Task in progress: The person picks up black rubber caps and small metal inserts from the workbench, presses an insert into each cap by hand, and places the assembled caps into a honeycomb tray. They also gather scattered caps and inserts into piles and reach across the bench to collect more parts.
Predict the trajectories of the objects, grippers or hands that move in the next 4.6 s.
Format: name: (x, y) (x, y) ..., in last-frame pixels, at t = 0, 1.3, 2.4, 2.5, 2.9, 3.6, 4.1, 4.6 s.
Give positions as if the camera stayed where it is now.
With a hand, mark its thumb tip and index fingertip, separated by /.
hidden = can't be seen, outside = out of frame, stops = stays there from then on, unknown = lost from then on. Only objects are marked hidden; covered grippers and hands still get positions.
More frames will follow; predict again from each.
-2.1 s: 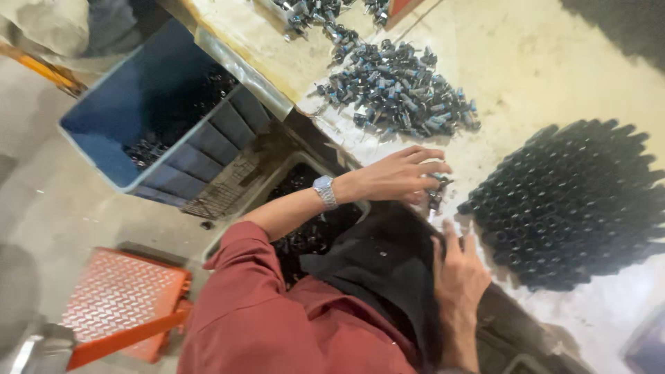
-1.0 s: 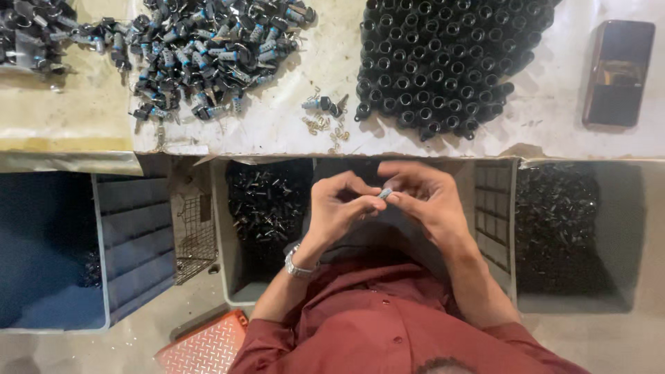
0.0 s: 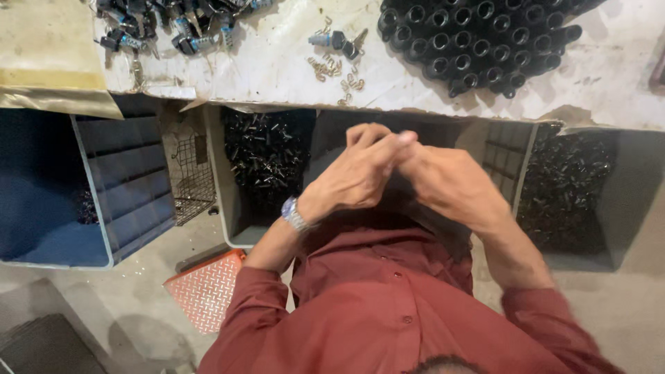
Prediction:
blue-banded metal insert with key: (331, 41) (349, 117) (410, 140) (422, 131) (432, 130) (394, 161) hidden hidden
left hand: (386, 158)/(401, 132) (344, 101)/(350, 93) (400, 150)/(396, 128) (389, 101)/(379, 76) (368, 62)/(373, 38) (384, 167)/(408, 121) (282, 144)/(295, 126) (270, 26)/outside
right hand: (399, 169)/(402, 160) (412, 116)/(411, 116) (418, 137)/(413, 127) (433, 133)/(430, 124) (442, 143)/(441, 122) (398, 179)/(403, 173) (366, 128)/(368, 86) (419, 137)/(421, 131)

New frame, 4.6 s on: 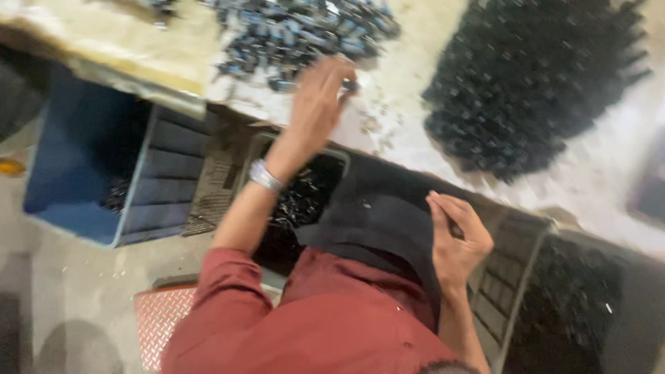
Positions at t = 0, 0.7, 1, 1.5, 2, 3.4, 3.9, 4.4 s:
blue-banded metal insert with key: (348, 86) (410, 212) (437, 211) (439, 208) (370, 214) hidden hidden hidden
black cap: hidden hidden (400, 137) (423, 197) hidden hidden hidden hidden
blue-banded metal insert with key: hidden hidden hidden hidden hidden (428, 205) (435, 210) (439, 219)
left hand: (344, 94)/(349, 77) (403, 215)/(405, 209) (426, 145)/(428, 131) (422, 206)/(416, 191) (353, 205)/(365, 182) (423, 216)/(424, 199) (416, 217)/(427, 207) (424, 220)/(435, 212)
right hand: (433, 201)/(436, 195) (420, 212)/(426, 193) (446, 217)/(449, 208) (446, 216)/(445, 208) (391, 207)/(402, 189) (444, 212)/(452, 210) (442, 217)/(449, 216) (444, 221)/(452, 209)

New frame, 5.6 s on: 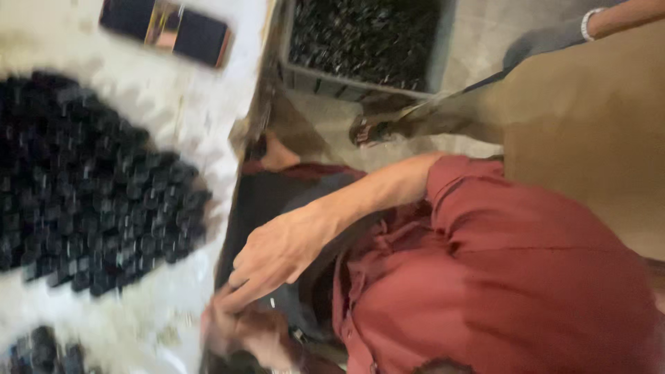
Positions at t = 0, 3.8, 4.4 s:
left hand: (249, 294)/(230, 284) (221, 274)/(215, 274) (128, 274)/(94, 289)
right hand: (279, 285)/(239, 298) (232, 276)/(226, 272) (220, 238)/(222, 240)

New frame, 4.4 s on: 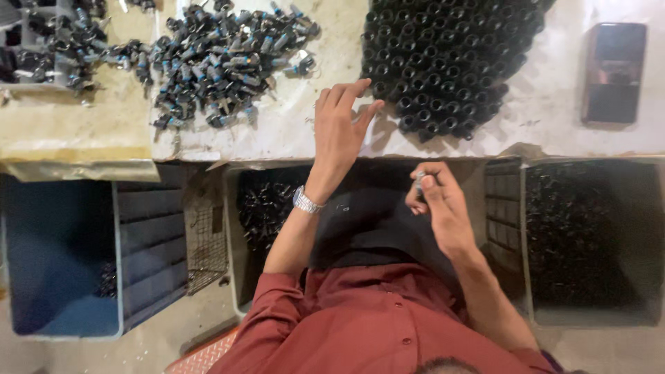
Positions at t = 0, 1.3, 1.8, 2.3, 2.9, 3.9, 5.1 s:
black cap: (368, 87) (278, 208) hidden hidden hidden hidden hidden
blue-banded metal insert with key: hidden hidden hidden hidden hidden (372, 159) (438, 172)
left hand: (378, 105)/(365, 83) (269, 210)/(282, 199) (303, 203)/(315, 198) (295, 132)/(295, 112) (299, 80)/(292, 69) (358, 165)/(372, 167) (414, 158)/(387, 159)

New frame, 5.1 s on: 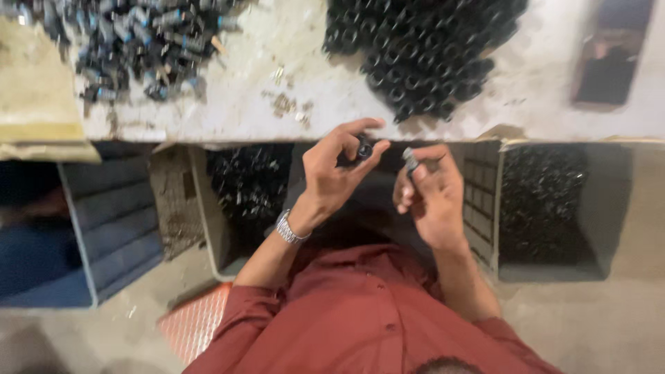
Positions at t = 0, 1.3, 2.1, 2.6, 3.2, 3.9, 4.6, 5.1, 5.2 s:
blue-banded metal insert with key: hidden hidden hidden (222, 113) (329, 139) (400, 187) (395, 150) (399, 177) (399, 185)
black cap: hidden hidden hidden hidden hidden hidden (334, 112) (349, 201) (349, 201)
left hand: (385, 146)/(354, 149) (349, 194)/(357, 187) (204, 116)/(198, 101) (208, 118)/(215, 89) (309, 148)/(323, 146) (325, 59)/(313, 33) (341, 106)/(330, 85) (270, 140)/(268, 134) (285, 161)/(286, 155)
right hand: (420, 168)/(418, 159) (363, 187)/(378, 180) (320, 128)/(312, 119) (337, 114)/(339, 110) (344, 134)/(348, 130) (408, 183)/(400, 174) (404, 164)/(398, 125) (404, 190)/(398, 168) (405, 194)/(401, 174)

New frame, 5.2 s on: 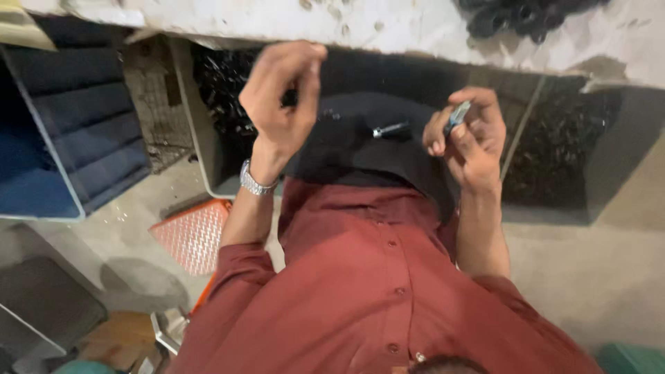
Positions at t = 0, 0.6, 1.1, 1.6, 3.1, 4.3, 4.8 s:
blue-banded metal insert with key: (456, 116) (415, 115) (420, 110) (444, 89) (406, 124) hidden (432, 101)
black cap: (392, 131) (396, 132) (399, 124) (399, 124) hidden hidden (383, 113)
black cap: outside outside outside outside (389, 119) hidden hidden
left hand: (319, 69)/(324, 60) (368, 136)/(382, 124) (371, 125)/(387, 109) outside (401, 102)/(404, 52) (381, 130)/(391, 107) (388, 136)/(379, 98)
right hand: (462, 129)/(459, 102) (423, 125)/(413, 99) (424, 118)/(419, 90) (444, 103)/(447, 69) (409, 132)/(428, 140) (409, 135)/(409, 120) (421, 102)/(437, 99)

